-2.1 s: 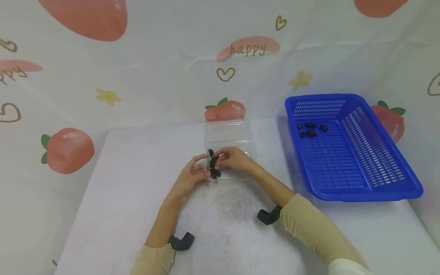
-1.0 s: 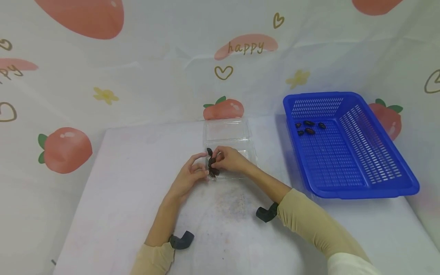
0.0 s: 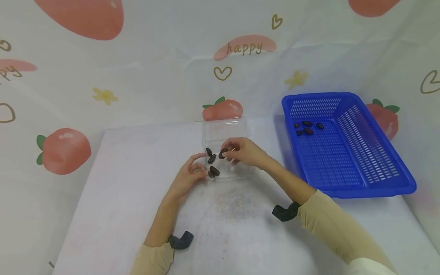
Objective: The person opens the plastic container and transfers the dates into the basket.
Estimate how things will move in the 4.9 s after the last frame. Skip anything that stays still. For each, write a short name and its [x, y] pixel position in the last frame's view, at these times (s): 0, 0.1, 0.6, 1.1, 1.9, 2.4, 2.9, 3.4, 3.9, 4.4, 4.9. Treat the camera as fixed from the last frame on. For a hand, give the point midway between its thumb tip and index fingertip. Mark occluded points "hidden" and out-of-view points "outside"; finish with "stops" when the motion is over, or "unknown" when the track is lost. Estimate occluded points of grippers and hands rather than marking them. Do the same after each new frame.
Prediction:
dark brown date: [222, 154] [225, 154] [246, 142] [271, 131] [298, 112] [308, 113] [317, 117] [319, 120] [320, 129] stops
right hand: [220, 154] [223, 154] [244, 141] [269, 131] [297, 111] [310, 113] [319, 116] [321, 120] [323, 130] stops

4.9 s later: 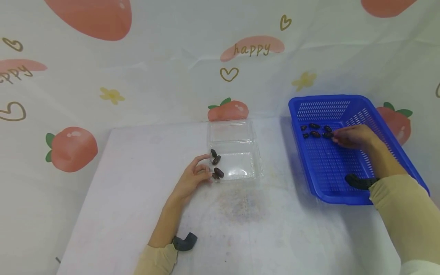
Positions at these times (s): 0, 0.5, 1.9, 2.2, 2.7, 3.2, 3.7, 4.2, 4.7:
right hand: [333, 133] [330, 120] [265, 134] [256, 141] [240, 152] [228, 161] [222, 167] [219, 171] [218, 173]

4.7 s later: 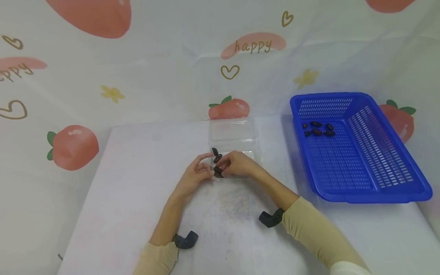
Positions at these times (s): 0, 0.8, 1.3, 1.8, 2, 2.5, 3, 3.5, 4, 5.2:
dark brown date: [218, 170] [219, 162] [229, 154] [237, 147] [243, 145] [258, 135] [279, 124] [294, 120] [307, 119] [311, 138]
right hand: [219, 171] [219, 161] [228, 155] [238, 148] [243, 146] [259, 133] [280, 123] [296, 119] [309, 117] [313, 137]

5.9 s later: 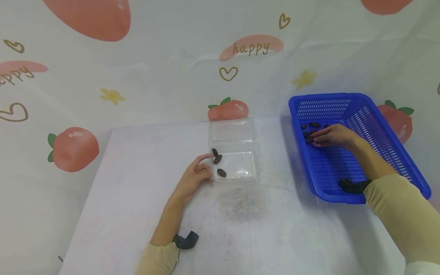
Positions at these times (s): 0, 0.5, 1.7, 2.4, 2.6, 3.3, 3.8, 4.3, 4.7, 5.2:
right hand: [314, 138] [319, 129] [284, 128] [260, 142] [254, 146] [235, 156] [226, 159] [221, 164] [220, 170] [221, 174]

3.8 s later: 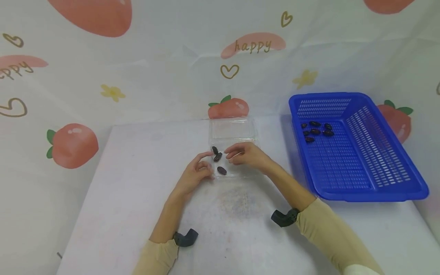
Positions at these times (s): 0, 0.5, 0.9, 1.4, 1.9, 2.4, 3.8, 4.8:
dark brown date: [221, 170] [221, 170] [221, 170] [222, 172] [223, 171] [226, 167] [262, 137] [293, 124]
right hand: [227, 157] [222, 162] [220, 168] [221, 172] [220, 171] [224, 166] [262, 135] [295, 123]

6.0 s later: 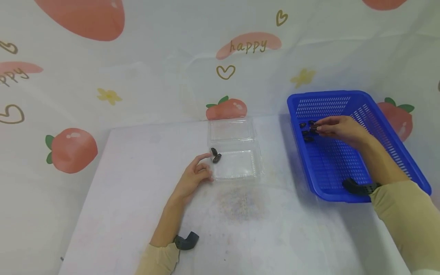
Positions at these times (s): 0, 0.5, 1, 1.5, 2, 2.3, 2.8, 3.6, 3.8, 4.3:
dark brown date: [314, 128] [311, 136] [320, 134] [319, 138] stops
right hand: [318, 125] [316, 135] [325, 134] [325, 137] [328, 133] [328, 126] [321, 117] [288, 123] [279, 126] [249, 137]

